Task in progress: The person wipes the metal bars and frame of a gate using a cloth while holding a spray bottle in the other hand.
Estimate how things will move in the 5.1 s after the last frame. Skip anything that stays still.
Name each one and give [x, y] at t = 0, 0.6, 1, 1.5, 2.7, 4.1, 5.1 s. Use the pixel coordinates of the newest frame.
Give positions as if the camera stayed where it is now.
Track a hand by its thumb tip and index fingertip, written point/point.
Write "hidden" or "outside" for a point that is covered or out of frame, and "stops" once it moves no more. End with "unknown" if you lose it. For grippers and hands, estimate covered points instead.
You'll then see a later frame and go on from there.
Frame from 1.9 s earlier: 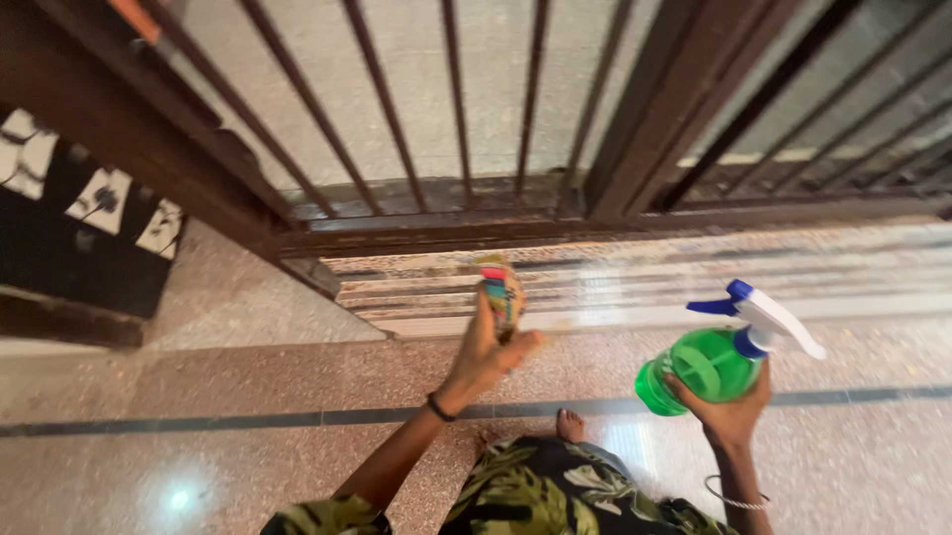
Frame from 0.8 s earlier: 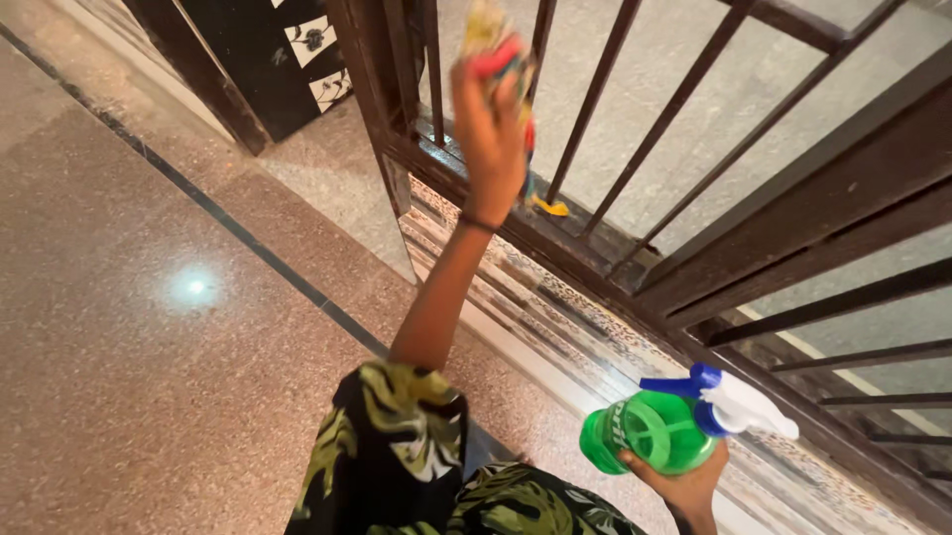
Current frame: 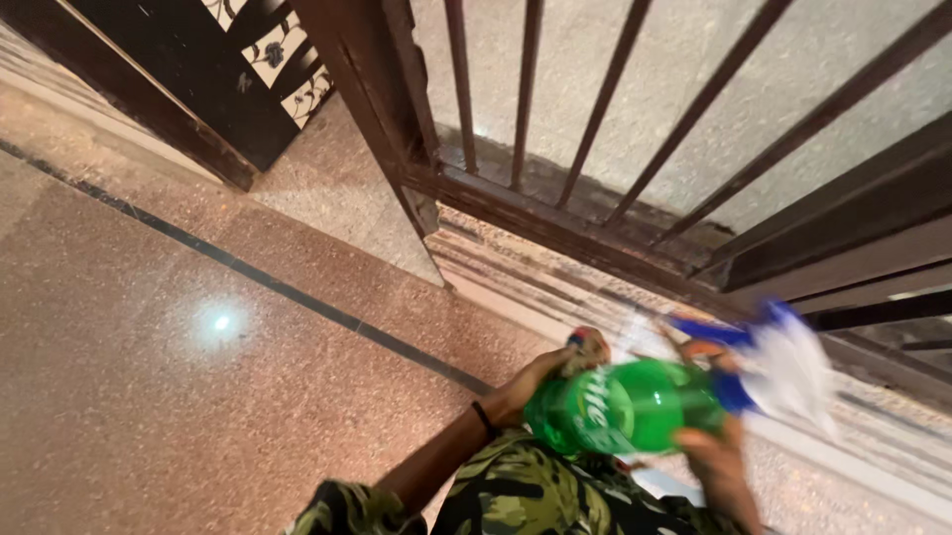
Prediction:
multicolored cloth: [586, 349] [450, 196] [512, 211] [489, 208] [480, 47] [496, 163] [445, 368]
green spray bottle with white and blue nozzle: [654, 404] [703, 478] [718, 498] [746, 492] [671, 462] [591, 274] [531, 307]
left hand: [572, 347]/[601, 357] [525, 213]/[525, 196] [525, 225]/[547, 215] [489, 209]/[509, 209] [521, 92]/[489, 57] [494, 176]/[464, 139] [410, 316]/[469, 285]
right hand: [664, 426]/[695, 346] [724, 473]/[761, 444] [747, 492]/[753, 490] [780, 479]/[796, 471] [695, 449]/[714, 424] [579, 239]/[596, 214] [591, 261]/[594, 190]

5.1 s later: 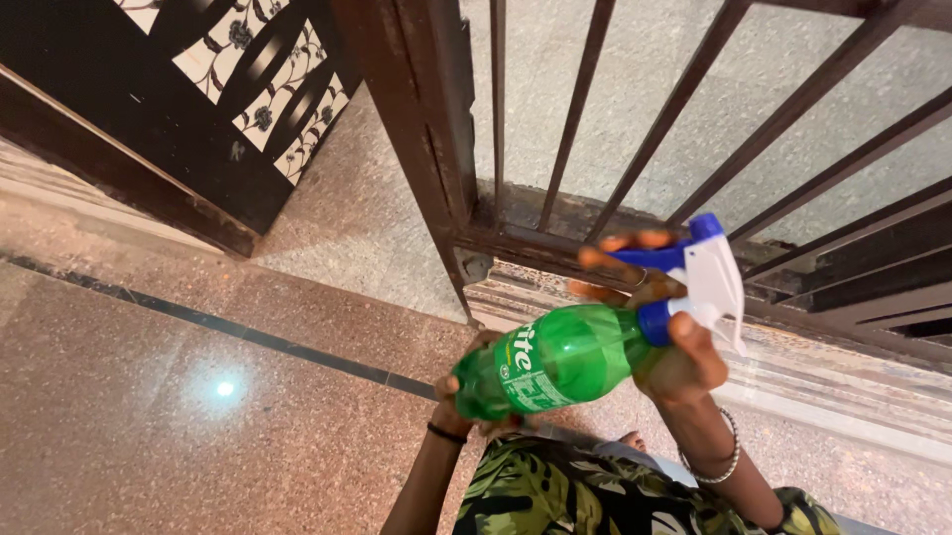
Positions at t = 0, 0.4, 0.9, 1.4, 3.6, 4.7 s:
multicolored cloth: [503, 425] [462, 440] [490, 393] [478, 323] [548, 253] [529, 256]
green spray bottle with white and blue nozzle: [588, 354] [532, 364] [518, 323] [565, 291] [814, 464] [799, 459]
left hand: [456, 380]/[504, 334] [426, 349]/[472, 351] [453, 335]/[481, 323] [462, 305]/[467, 297] [525, 246]/[533, 243] [519, 253]/[512, 234]
right hand: [664, 313]/[642, 239] [575, 343]/[570, 297] [515, 283]/[534, 234] [556, 218]/[567, 226] [894, 454]/[865, 414] [861, 451]/[834, 420]

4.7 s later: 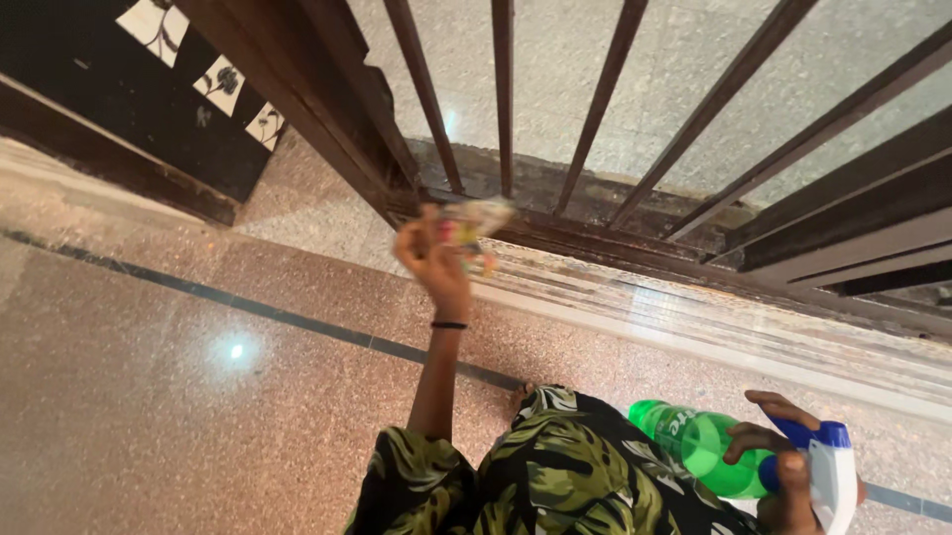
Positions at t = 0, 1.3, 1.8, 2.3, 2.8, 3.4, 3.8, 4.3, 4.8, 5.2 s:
multicolored cloth: [467, 230] [606, 260] [746, 284] [837, 180] [772, 232] [875, 188] [795, 274] [829, 278] [839, 260] [833, 203]
green spray bottle with white and blue nozzle: [724, 453] [786, 490] [785, 493] [790, 490] [803, 508] [817, 514] [832, 525] [833, 525] [830, 520] [860, 528]
left hand: [457, 227]/[446, 207] [597, 255]/[609, 240] [699, 275]/[723, 259] [802, 171]/[772, 114] [773, 244]/[797, 246] [824, 195]/[829, 160] [757, 259]/[764, 234] [822, 260]/[849, 219] [839, 288]/[861, 268] [822, 229]/[841, 208]
right hand: [784, 450]/[770, 412] [825, 492]/[797, 451] [833, 492]/[814, 453] [827, 490]/[817, 455] [868, 510]/[844, 468] [890, 518]/[855, 479] [902, 531]/[873, 485] [905, 530]/[880, 490] [912, 533]/[882, 487] [930, 531]/[894, 487]

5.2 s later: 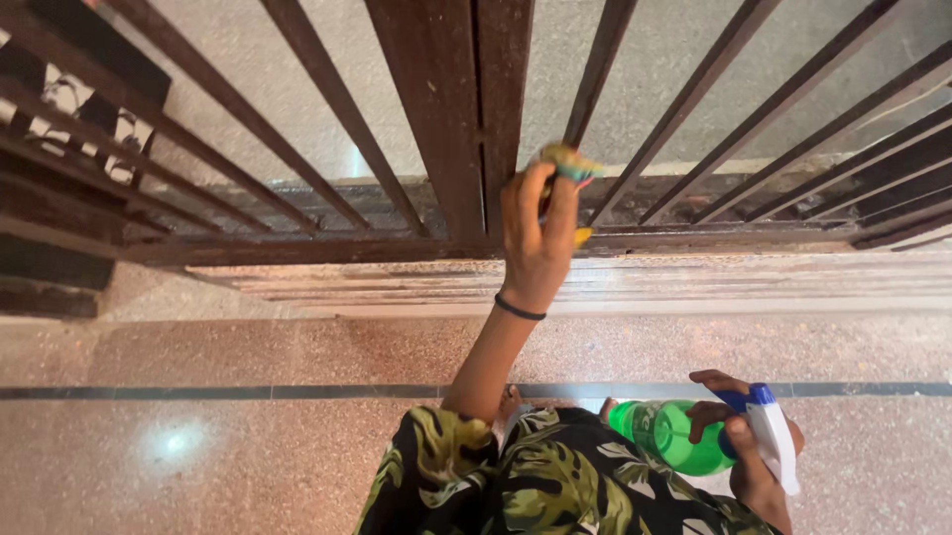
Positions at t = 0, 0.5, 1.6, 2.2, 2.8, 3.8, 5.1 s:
multicolored cloth: [567, 168] [532, 119] [531, 187] [645, 156] [678, 181] [430, 306] [544, 247]
green spray bottle with white and blue nozzle: [690, 435] [694, 427] [709, 435] [718, 443] [736, 444] [662, 369] [758, 434]
left hand: [573, 190]/[569, 171] [546, 152]/[539, 128] [549, 192]/[559, 182] [645, 186]/[669, 175] [673, 202]/[715, 190] [434, 307]/[439, 293] [581, 244]/[580, 231]
right hand: [730, 419]/[712, 388] [731, 406]/[706, 377] [735, 411]/[716, 377] [751, 422]/[732, 389] [770, 425]/[746, 391] [669, 297]/[666, 301] [789, 392]/[773, 371]

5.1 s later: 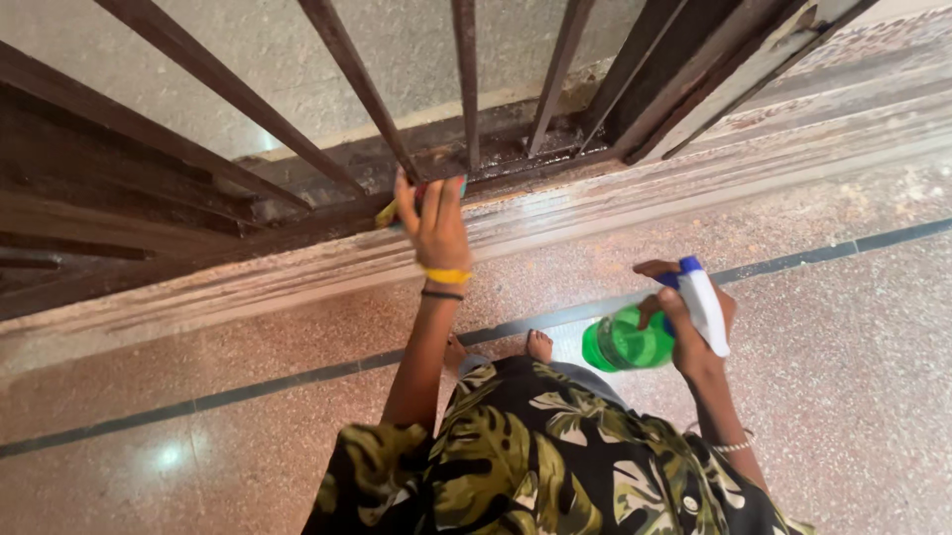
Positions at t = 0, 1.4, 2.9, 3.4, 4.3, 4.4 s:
multicolored cloth: [422, 196] [445, 192] [269, 226] [264, 241] [87, 343] [87, 346]
green spray bottle with white and blue nozzle: [640, 334] [647, 338] [568, 370] [424, 383] [365, 376] [360, 379]
left hand: [460, 186]/[455, 173] [442, 194]/[444, 173] [302, 245]/[304, 233] [278, 262]/[279, 241] [22, 302]/[31, 296] [24, 310]/[27, 301]
right hand: [658, 289]/[646, 273] [646, 312]/[631, 294] [599, 343]/[595, 307] [426, 354]/[435, 327] [369, 359]/[388, 308] [371, 388]/[392, 336]

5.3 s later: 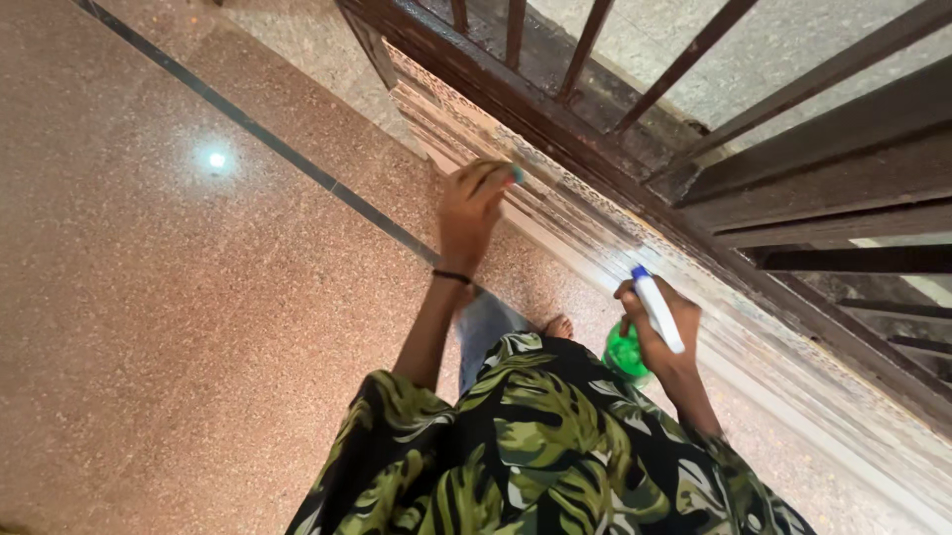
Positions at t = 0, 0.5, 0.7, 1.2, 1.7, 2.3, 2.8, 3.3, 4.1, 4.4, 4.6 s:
multicolored cloth: [506, 175] [427, 107] [531, 125] [473, 73] [656, 195] [715, 225] [548, 91] [574, 123] [729, 230] [535, 91] [537, 106]
green spray bottle with white and blue nozzle: [632, 342] [578, 284] [575, 289] [774, 507] [759, 430] [834, 471] [829, 494] [650, 346] [769, 458] [730, 454] [734, 448]
left hand: [504, 184]/[509, 165] [433, 120]/[434, 99] [571, 164]/[584, 156] [478, 92]/[490, 75] [670, 229]/[688, 211] [717, 246]/[739, 241] [579, 106]/[594, 95] [573, 160]/[594, 141] [737, 252]/[782, 260] [559, 138]/[578, 128] [605, 152]/[619, 139]
right hand: [627, 296]/[624, 290] [576, 214]/[576, 228] [598, 231]/[595, 227] [818, 409]/[823, 369] [867, 432]/[871, 371] outside [900, 481]/[886, 428] [622, 315]/[647, 278] [785, 432]/[851, 411] [748, 433]/[818, 413] [733, 423]/[799, 400]

